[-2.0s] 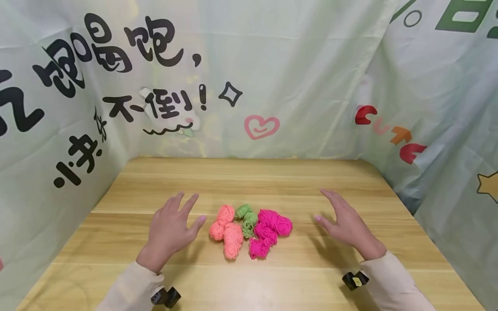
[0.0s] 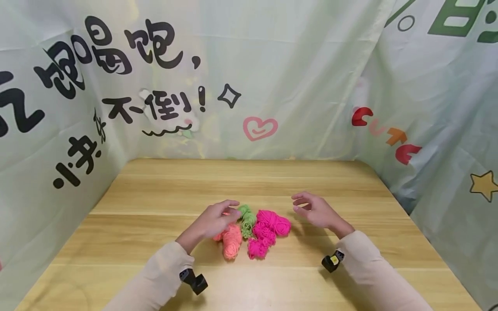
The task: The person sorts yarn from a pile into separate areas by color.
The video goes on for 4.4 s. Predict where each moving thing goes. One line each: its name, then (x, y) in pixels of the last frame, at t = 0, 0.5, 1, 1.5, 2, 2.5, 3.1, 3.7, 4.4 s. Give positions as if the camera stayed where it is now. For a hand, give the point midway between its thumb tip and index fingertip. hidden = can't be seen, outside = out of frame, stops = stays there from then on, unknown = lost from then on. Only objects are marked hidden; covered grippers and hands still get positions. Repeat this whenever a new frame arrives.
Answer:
large magenta yarn skein: (274, 222) (274, 222) (274, 222) (274, 222) (274, 222) (274, 223) (275, 223) (278, 215) (285, 207)
left hand: (246, 208) (252, 214) (264, 220) (272, 228) (273, 239) (271, 243) stops
right hand: (298, 203) (291, 207) (287, 208) (283, 212) (278, 217) (277, 221) (278, 219) (281, 211) (287, 203)

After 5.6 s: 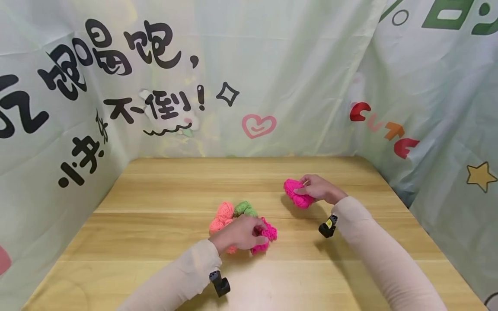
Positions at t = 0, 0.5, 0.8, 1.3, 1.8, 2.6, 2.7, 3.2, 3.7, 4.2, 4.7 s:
large magenta yarn skein: (299, 194) (304, 192) (308, 192) (315, 192) (318, 193) (320, 194) stops
small magenta yarn bundle: (270, 232) (270, 232) (270, 232) (270, 232) (270, 232) (270, 232) (270, 232) (271, 232) (273, 230) (275, 223) (275, 215)
left hand: (271, 240) (272, 240) (272, 239) (272, 231) (276, 226) (280, 225) (281, 226) (278, 234) (276, 235) (281, 227) (283, 218)
right hand: (300, 190) (306, 188) (310, 188) (317, 188) (322, 190) (325, 192) stops

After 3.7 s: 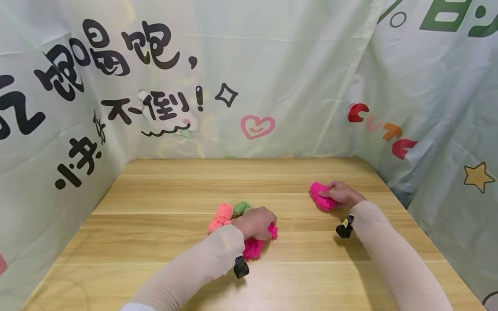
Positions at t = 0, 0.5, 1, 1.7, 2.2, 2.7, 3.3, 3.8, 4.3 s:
small magenta yarn bundle: (272, 231) (274, 224) (274, 217) (276, 213) (273, 213) (274, 213) (279, 208) (284, 202) (288, 198)
left hand: (275, 236) (280, 228) (282, 219) (284, 213) (282, 210) (283, 210) (289, 202) (292, 196) (294, 191)

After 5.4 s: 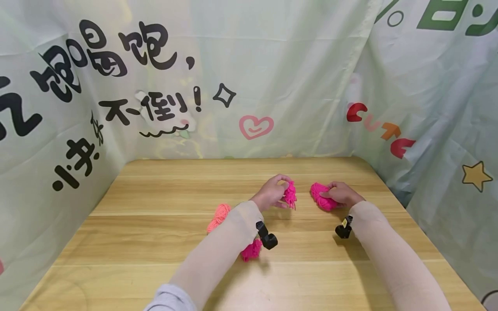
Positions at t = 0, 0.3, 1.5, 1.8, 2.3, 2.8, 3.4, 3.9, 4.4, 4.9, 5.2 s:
small magenta yarn bundle: (290, 194) (291, 196) (299, 201) (300, 203) (301, 203) (302, 203) (305, 203) (308, 202) stops
left hand: (296, 183) (298, 186) (303, 196) (304, 198) (304, 199) (305, 199) (305, 200) (306, 201) (307, 196) (310, 189) (307, 189)

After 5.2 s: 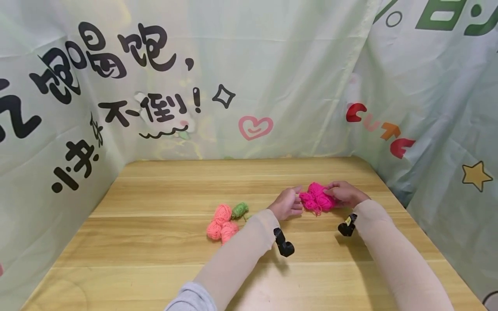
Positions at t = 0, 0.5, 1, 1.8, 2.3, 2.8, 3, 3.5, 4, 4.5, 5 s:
left hand: (306, 189) (302, 184) (295, 179) (284, 177) (274, 178) (267, 181) (265, 182) (259, 185) (255, 187) (252, 192) (248, 196)
right hand: (329, 192) (331, 187) (333, 179) (328, 173) (319, 173) (310, 175) (306, 177) (299, 180) (294, 181) (286, 188) (280, 194)

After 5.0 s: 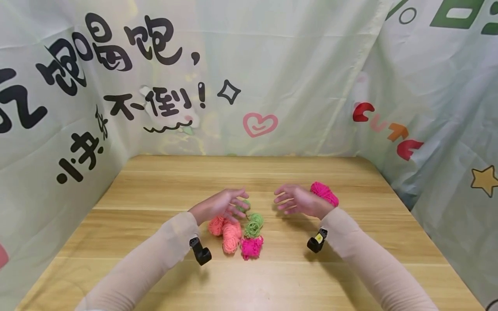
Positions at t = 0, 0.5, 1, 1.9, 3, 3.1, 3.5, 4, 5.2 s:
left hand: (251, 194) (248, 198) (243, 200) (236, 206) (235, 207) (234, 207) (235, 208) (235, 207) (238, 204)
right hand: (283, 193) (275, 200) (267, 205) (260, 211) (255, 214) (255, 214) (255, 216) (254, 221) (258, 212)

